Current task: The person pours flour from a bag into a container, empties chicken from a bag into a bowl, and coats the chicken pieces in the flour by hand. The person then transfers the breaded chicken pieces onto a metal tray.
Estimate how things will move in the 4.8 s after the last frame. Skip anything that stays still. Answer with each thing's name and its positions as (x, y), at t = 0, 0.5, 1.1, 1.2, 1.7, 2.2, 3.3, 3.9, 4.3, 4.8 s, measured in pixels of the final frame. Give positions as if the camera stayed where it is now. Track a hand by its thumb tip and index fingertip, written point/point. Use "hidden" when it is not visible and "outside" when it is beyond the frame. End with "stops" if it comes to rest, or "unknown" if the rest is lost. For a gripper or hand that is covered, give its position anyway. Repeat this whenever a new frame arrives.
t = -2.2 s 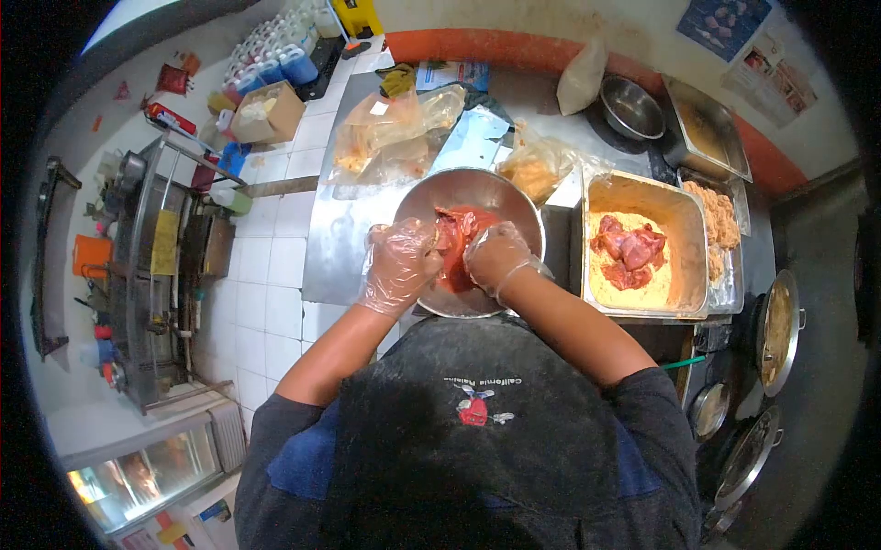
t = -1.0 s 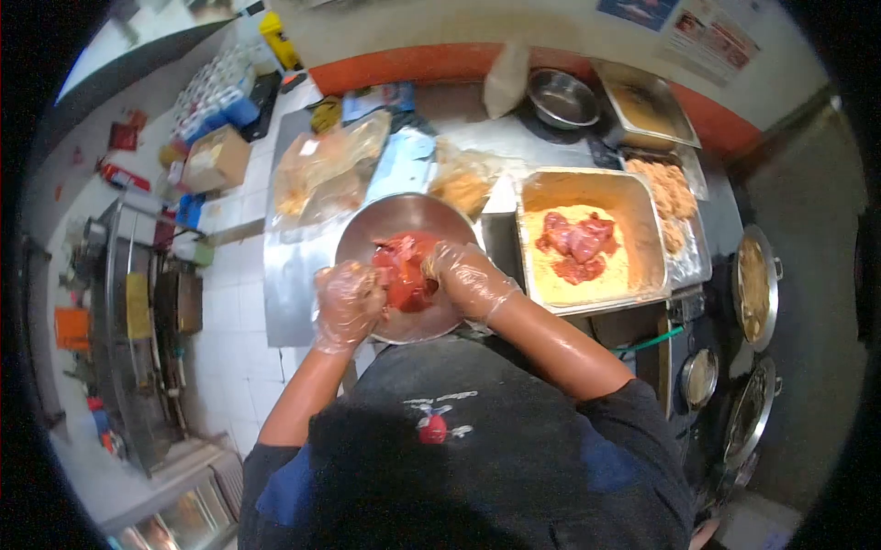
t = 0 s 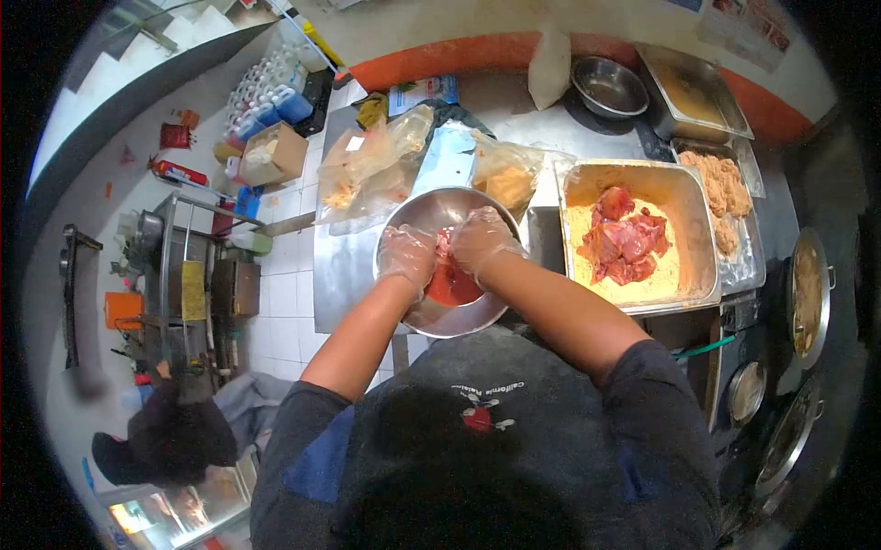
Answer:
handful of raw chicken: (446, 247) (460, 271) (452, 289) (444, 301) (562, 235) (606, 230) hidden hidden hidden hidden
pile of chicken pieces: (626, 245) (626, 245) (626, 245) (626, 245) (626, 245) (626, 245) (637, 212) (627, 245) (622, 227) (617, 213)
left hand: (428, 251)/(422, 248) (434, 264)/(427, 256) (419, 300)/(420, 292) (419, 305)/(418, 295) (451, 272)/(442, 271) (638, 284)/(610, 264) (641, 222)/(593, 181) (630, 244)/(598, 240) (634, 248)/(591, 215) (638, 226)/(576, 189)
right hand: (462, 250)/(470, 247) (472, 243)/(478, 242) (465, 295)/(473, 290) (453, 298)/(462, 292) (586, 240)/(584, 193) (671, 253)/(669, 250) (678, 220)/(670, 204) (644, 268)/(662, 246) (632, 277)/(621, 250) (628, 229)/(634, 215)

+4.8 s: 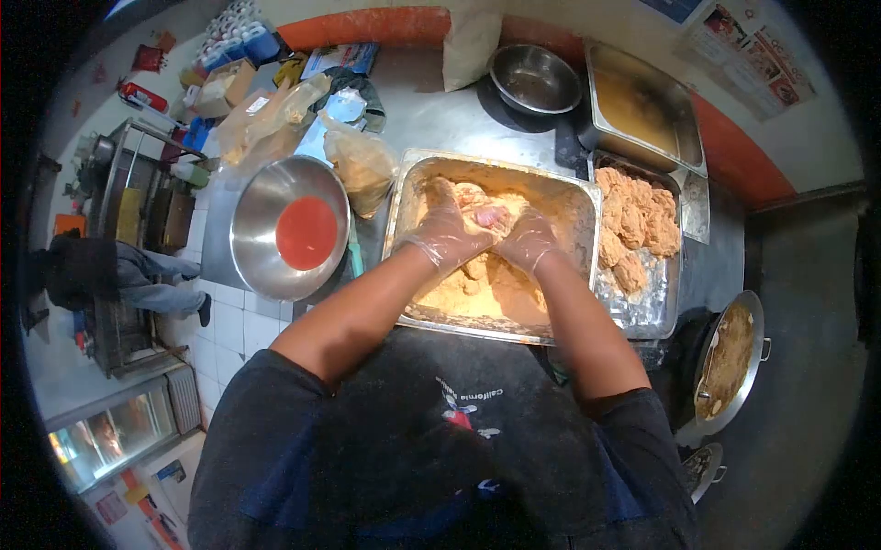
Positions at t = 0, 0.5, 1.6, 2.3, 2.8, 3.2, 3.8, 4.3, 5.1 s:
pile of chicken pieces: (485, 217) (490, 245) (484, 254) (485, 236) (483, 227) (490, 216) (486, 240) (486, 220) (492, 250)
left hand: (493, 238)/(438, 183) (490, 303)/(439, 232) (476, 302)/(430, 229) (467, 316)/(447, 244) (470, 268)/(447, 220) (493, 231)/(458, 197) (478, 279)/(458, 226) (487, 229)/(455, 203) (486, 258)/(463, 221)
right hand: (484, 238)/(504, 224) (488, 314)/(518, 280) (492, 322)/(511, 288) (491, 321)/(499, 321) (509, 243)/(521, 221) (481, 251)/(500, 216) (461, 303)/(460, 263) (477, 258)/(514, 222) (484, 296)/(497, 249)

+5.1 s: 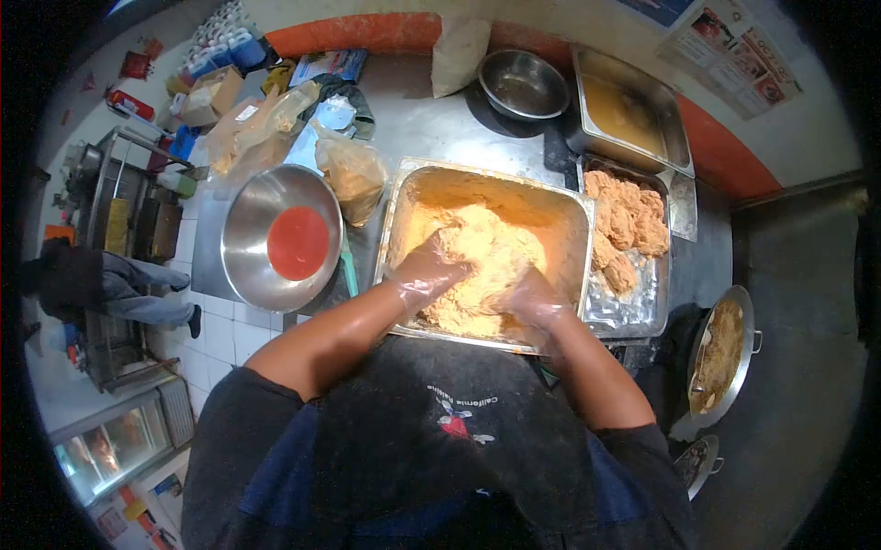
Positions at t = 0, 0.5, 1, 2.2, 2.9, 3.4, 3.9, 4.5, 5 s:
pile of chicken pieces: (485, 256) (481, 231) (480, 258) (482, 261) (479, 242) (492, 227) (491, 255) (484, 252) (479, 247)
left hand: (480, 265)/(455, 228) (491, 239)/(458, 236) (469, 318)/(441, 241) (480, 316)/(437, 244) (467, 308)/(448, 239) (472, 244)/(443, 209) (479, 274)/(439, 233) (470, 263)/(456, 206) (475, 295)/(454, 235)
right hand: (479, 302)/(490, 254) (481, 270)/(504, 240) (484, 315)/(500, 282) (491, 314)/(507, 299) (472, 321)/(475, 295) (497, 261)/(529, 237) (502, 321)/(515, 317) (495, 280)/(517, 227) (479, 310)/(487, 265)

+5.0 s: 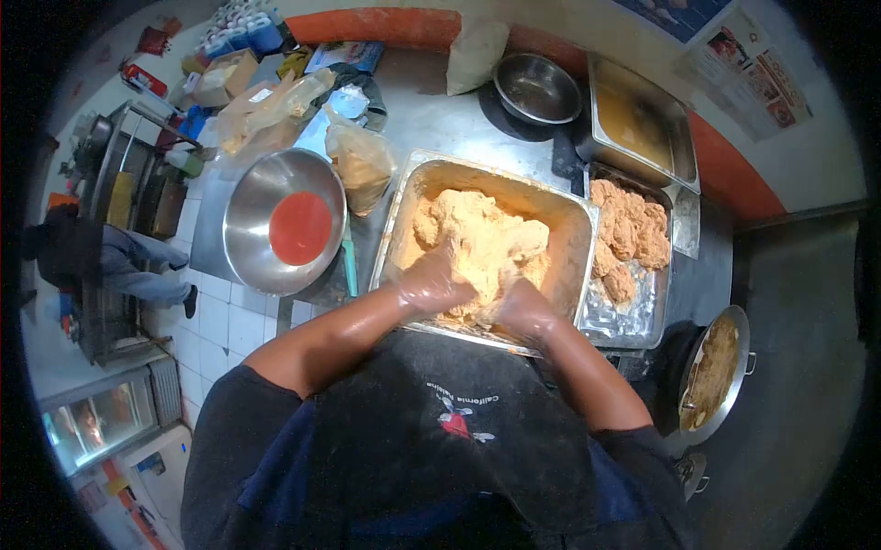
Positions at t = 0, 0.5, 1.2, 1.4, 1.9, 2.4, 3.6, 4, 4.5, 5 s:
pile of chicken pieces: (482, 245) (487, 231) (500, 269) (501, 269) hidden hidden hidden hidden hidden hidden
flour-coated chicken piece: hidden hidden hidden hidden (512, 284) (505, 262) (501, 247) (540, 242) (630, 113) (612, 123)
left hand: (473, 292)/(457, 231) (478, 232)/(442, 201) (488, 283)/(502, 248) (490, 269)/(503, 242) (440, 266)/(466, 232) (452, 271)/(460, 246) (426, 260)/(430, 212) (448, 253)/(443, 207) (455, 251)/(461, 210) (481, 265)/(479, 219)
right hand: (477, 307)/(488, 264) (478, 245)/(503, 227) (517, 300)/(525, 286) (530, 273)/(536, 274) (494, 293)/(507, 282) (489, 284)/(511, 273) (470, 261)/(492, 239) (540, 253)/(533, 234) (641, 107)/(635, 97) (629, 112)/(626, 99)

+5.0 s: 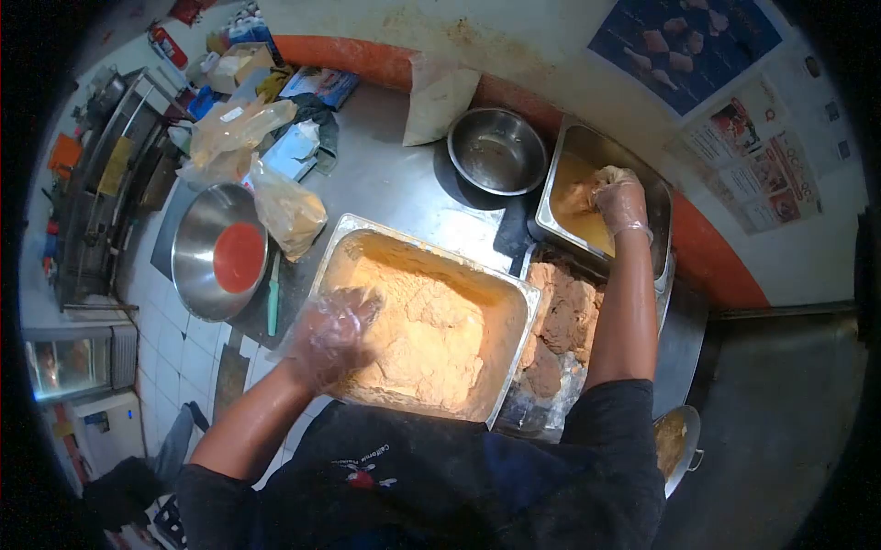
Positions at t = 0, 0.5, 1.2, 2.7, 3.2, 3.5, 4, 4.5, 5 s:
flour-coated chicken piece: (578, 199) (588, 200) (384, 292) stops
flour-coated chicken piece: hidden hidden hidden (489, 340) (568, 270) (581, 193) (590, 195) (588, 196) (403, 317)
left hand: (373, 345)/(376, 301) (392, 385)/(410, 324) (380, 384)/(411, 361) (359, 345)/(367, 311) (362, 345)/(367, 308) (356, 345)/(366, 309) (355, 337)/(364, 306) (363, 363)/(365, 325) (356, 377)/(361, 356)
right hand: (596, 191)/(597, 175) (610, 197)/(607, 188) (416, 303)/(416, 293) (483, 351)/(498, 339) (596, 276)/(587, 272) (590, 194)/(583, 187) (601, 179)/(606, 182) (607, 168)/(603, 164) (451, 308)/(458, 304)

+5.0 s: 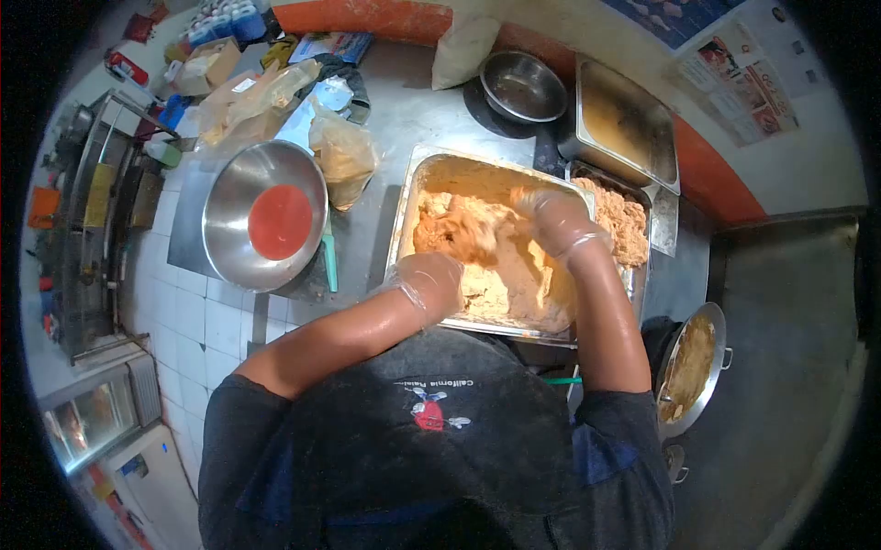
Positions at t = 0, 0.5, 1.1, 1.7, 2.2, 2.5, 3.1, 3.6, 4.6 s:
flour-coated chicken piece: hidden (507, 237) (512, 267) (626, 177) (602, 133) (594, 113) (580, 151) hidden hidden
left hand: (450, 298)/(446, 280) (471, 251)/(475, 217) (492, 268)/(513, 245) (451, 261)/(469, 216) (454, 258)/(466, 213) (453, 260)/(462, 219) (494, 318)/(476, 280) (500, 297)/(496, 293) (498, 276)/(489, 267)
right hand: (528, 214)/(529, 212) (554, 236)/(557, 222) (513, 280)/(523, 251) (654, 186)/(648, 180) (598, 136)/(602, 127) (612, 105)/(615, 106) (613, 143)/(612, 149) (543, 296)/(542, 285) (505, 280)/(514, 264)

